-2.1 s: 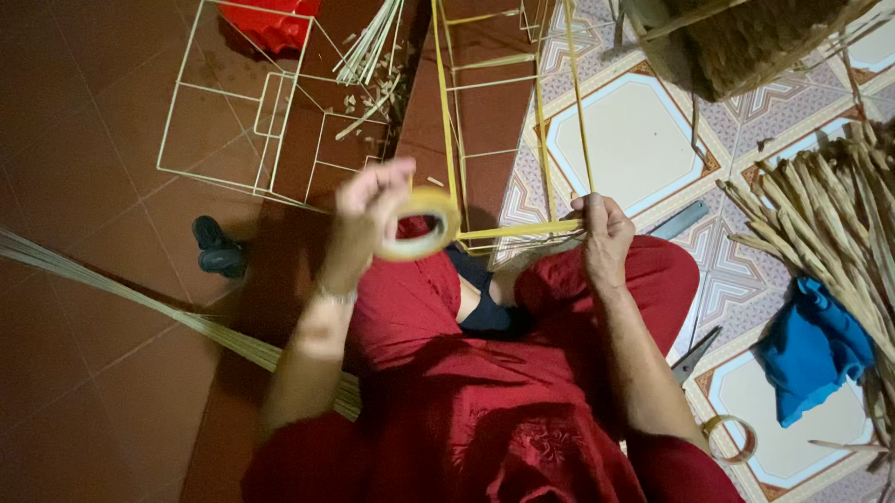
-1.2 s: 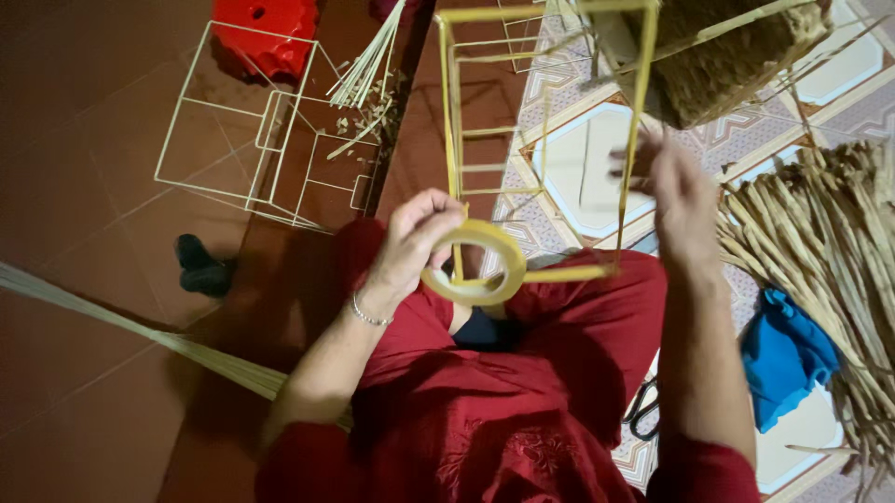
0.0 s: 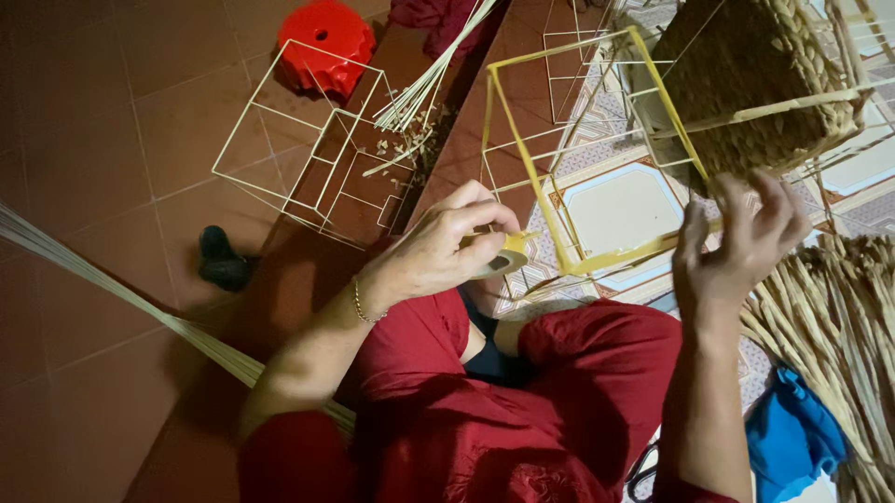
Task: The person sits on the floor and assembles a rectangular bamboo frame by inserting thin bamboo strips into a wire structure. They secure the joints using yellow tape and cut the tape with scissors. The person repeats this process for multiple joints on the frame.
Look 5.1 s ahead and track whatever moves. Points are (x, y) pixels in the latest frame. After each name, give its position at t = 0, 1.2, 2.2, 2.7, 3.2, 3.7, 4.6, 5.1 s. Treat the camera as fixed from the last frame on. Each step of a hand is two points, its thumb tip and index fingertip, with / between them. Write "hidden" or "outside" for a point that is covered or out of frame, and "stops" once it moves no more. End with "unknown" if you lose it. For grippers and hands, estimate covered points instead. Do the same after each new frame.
yellow-taped wire frame: (587, 161) (596, 166) (597, 171) (596, 174) (595, 173) (593, 172) (596, 174) (619, 170)
roll of yellow tape: (495, 254) (491, 227) (482, 166) hidden hidden hidden (479, 181) (506, 211)
left hand: (499, 240)/(509, 231) (440, 240)/(459, 228) (524, 158)/(511, 163) (512, 158)/(513, 165) (511, 158)/(509, 178) (535, 165)/(521, 164) (529, 157)/(524, 166) (546, 172)/(542, 163)
right hand: (698, 202)/(716, 180) (589, 187)/(587, 187) (653, 139)/(653, 140) (648, 142)/(653, 142) (642, 143)/(650, 141) (636, 136)/(642, 128) (633, 120)/(628, 115) (780, 257)/(787, 249)

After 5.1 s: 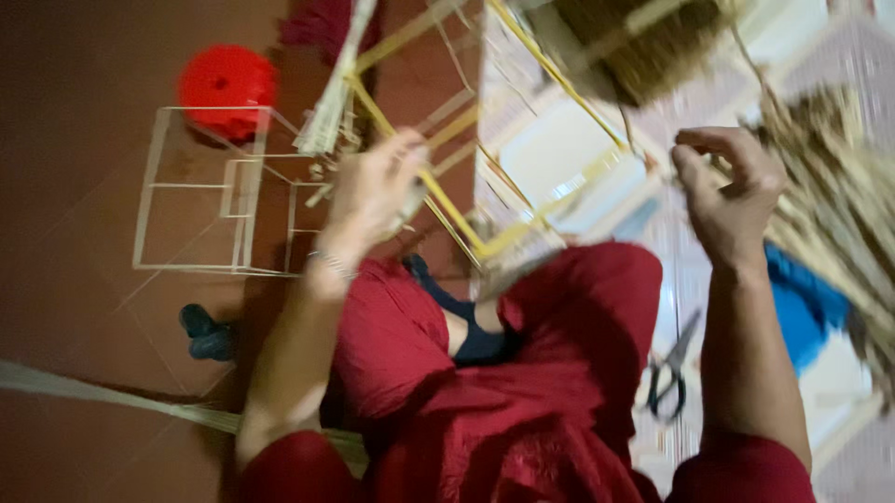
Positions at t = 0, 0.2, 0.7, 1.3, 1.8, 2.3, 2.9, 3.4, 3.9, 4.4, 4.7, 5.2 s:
yellow-taped wire frame: (489, 126) (480, 137) (456, 133) (471, 120) (452, 135) (451, 128) (436, 123) (453, 135) (453, 135) (426, 131) (420, 126) (440, 147)
roll of yellow tape: (403, 203) (405, 193) (385, 196) (403, 181) (397, 185) (403, 194) (400, 210) (456, 291) (451, 246) (397, 212) (382, 204) (391, 173)
black-handled scissors: (673, 367) (673, 367) (665, 341) (689, 263) (358, 256) (122, 273) (157, 275) (645, 263) (650, 346) (613, 296) stops
left hand: (424, 151)/(422, 142) (393, 172)/(371, 136) (383, 174)/(378, 165) (402, 167)/(403, 163) (396, 165)/(401, 166) (406, 162)/(410, 167) (402, 192)/(405, 195) (461, 283)/(461, 279) (455, 242)/(452, 241) (390, 167)/(388, 168) (369, 155)/(369, 156) (371, 122)/(374, 129)
right hand: (683, 155)/(687, 144) (712, 266)/(707, 267) (635, 359)/(661, 357) (743, 285)/(702, 289) (546, 193)/(546, 273) (438, 178)/(485, 244) (470, 210)/(491, 268) (677, 278)/(698, 258) (633, 372)/(656, 368) (564, 228)/(575, 202) (517, 208)/(520, 206) (541, 223)/(540, 213)

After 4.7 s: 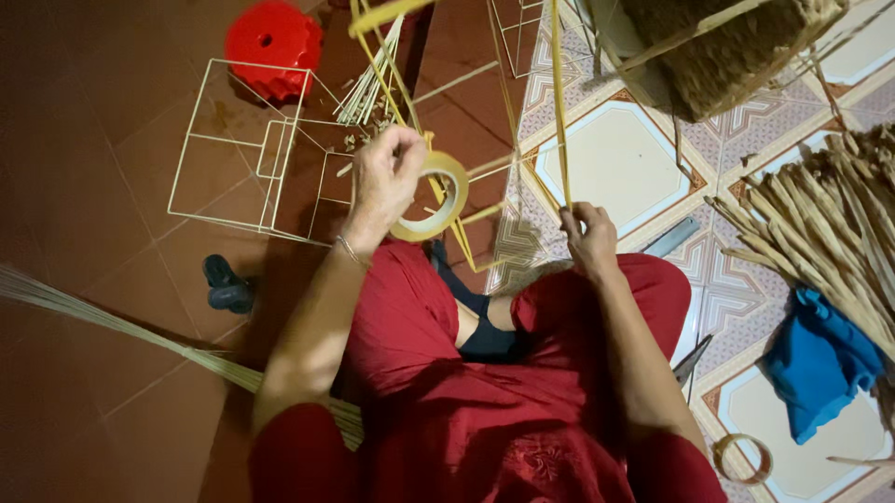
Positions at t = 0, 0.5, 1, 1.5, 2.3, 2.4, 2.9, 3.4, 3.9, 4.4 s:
yellow-taped wire frame: (475, 112) (497, 141) (510, 150) (499, 141) (499, 141) (499, 141) (499, 141) (509, 140) stops
roll of yellow tape: (428, 197) (439, 162) (421, 194) (467, 229) (477, 229) (471, 220) (417, 217) (415, 173) (423, 173) (409, 165)
left hand: (421, 143)/(421, 144) (427, 105)/(429, 113) (433, 153)/(438, 151) (491, 215)/(504, 208) (447, 270)/(449, 241) (423, 247)/(446, 229) (426, 214)/(423, 205) (453, 166)/(425, 162) (457, 160)/(435, 145) (459, 150)/(444, 138)
right hand: (565, 214)/(569, 212) (592, 237)/(593, 227) (591, 214)/(595, 201) (517, 213)/(521, 206) (552, 202)/(545, 202) (548, 195)/(543, 197) (551, 184)/(554, 186) (587, 138)/(589, 141) (582, 114)/(581, 119) (579, 115)/(593, 108)

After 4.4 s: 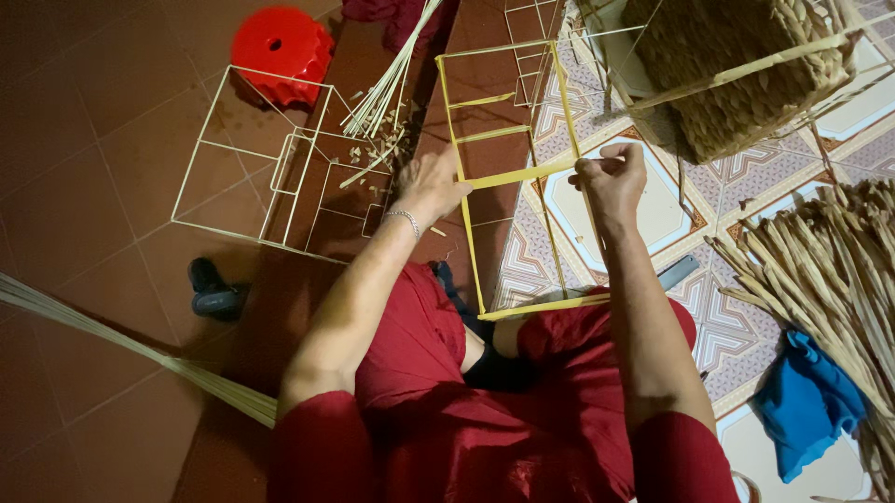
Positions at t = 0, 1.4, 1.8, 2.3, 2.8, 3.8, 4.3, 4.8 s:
yellow-taped wire frame: (516, 177) (516, 181) (506, 181) (511, 179) (509, 187) (515, 195) stops
roll of yellow tape: (417, 198) (430, 201) (419, 211) (437, 208) (490, 178) (420, 212) (402, 212) (396, 221)
left hand: (467, 187)/(453, 174) (449, 206)/(438, 152) (423, 221)/(421, 210) (442, 220)/(431, 224) (465, 155)/(482, 177) (447, 202)/(421, 204) (447, 207)/(415, 198) (441, 208)/(440, 206)
right hand: (585, 164)/(600, 159) (497, 181)/(497, 164) (456, 195)/(465, 189) (483, 175)/(492, 172) (581, 153)/(579, 155) (588, 173)/(595, 173) (588, 168)/(599, 169) (579, 182)/(584, 181)

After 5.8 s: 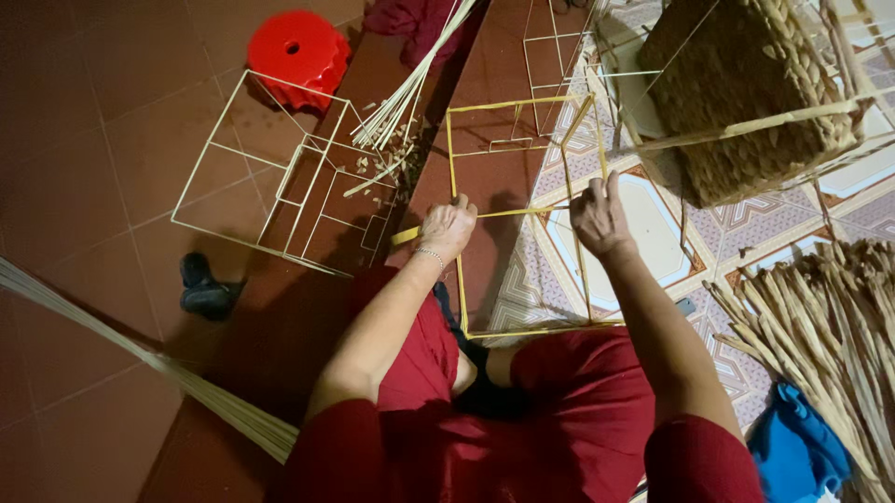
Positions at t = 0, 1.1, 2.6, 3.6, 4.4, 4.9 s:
yellow-taped wire frame: (531, 214) (540, 206) (537, 209) (536, 208) (528, 190) (529, 190)
roll of yellow tape: (413, 235) (446, 209) (449, 200) (425, 197) (433, 209) (474, 209)
black-handled scissors: (649, 486) (649, 486) (649, 486) (649, 486) (649, 486) (671, 447)
left hand: (464, 217)/(463, 214) (438, 230)/(436, 220) (494, 202)/(460, 178) (492, 199)/(485, 193) (490, 201)/(475, 205) (467, 194)/(457, 163)
right hand: (580, 211)/(584, 205) (498, 189)/(495, 190) (602, 205)/(610, 198) (600, 213)/(604, 222) (701, 350)/(696, 347) (631, 460)/(657, 472)

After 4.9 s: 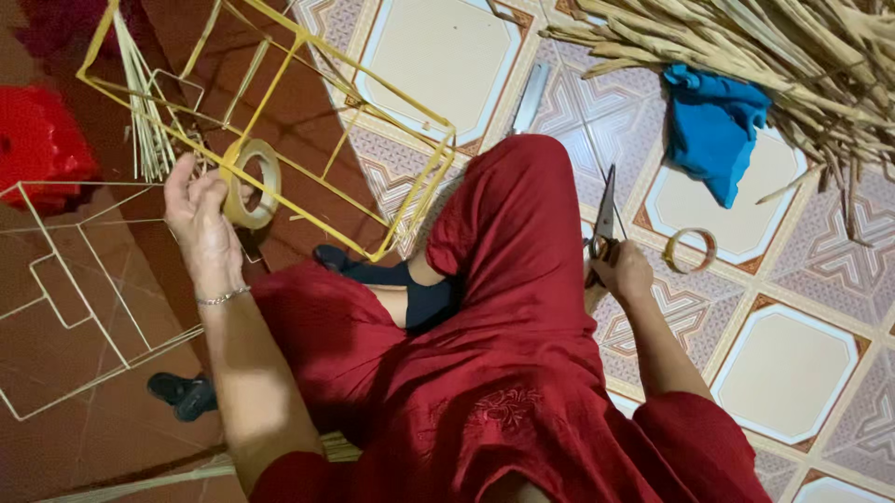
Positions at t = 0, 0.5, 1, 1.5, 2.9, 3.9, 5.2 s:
yellow-taped wire frame: (280, 119) (303, 127) (294, 111) (302, 110) stops
roll of yellow tape: (250, 183) (273, 215) (258, 200) (250, 186) (320, 263) (294, 306) (247, 384)
black-handled scissors: (603, 231) (619, 253) (374, 235) (213, 270) (603, 196) hidden hidden
nearly empty tape ring: (689, 250) (689, 250) (689, 250) (689, 250) (689, 250) (646, 136) (182, 218)
left hand: (220, 179)/(187, 155) (253, 173)/(261, 179) (246, 169)/(248, 172) (243, 166)/(242, 170) (277, 252)/(271, 247) (269, 292)/(271, 286) (218, 380)/(223, 375)
right hand: (591, 257)/(617, 250) (622, 244)/(633, 229) (466, 180)/(435, 209) (271, 190)/(303, 221) (588, 215)/(612, 191) (606, 190)/(617, 188) (283, 167)/(289, 167)

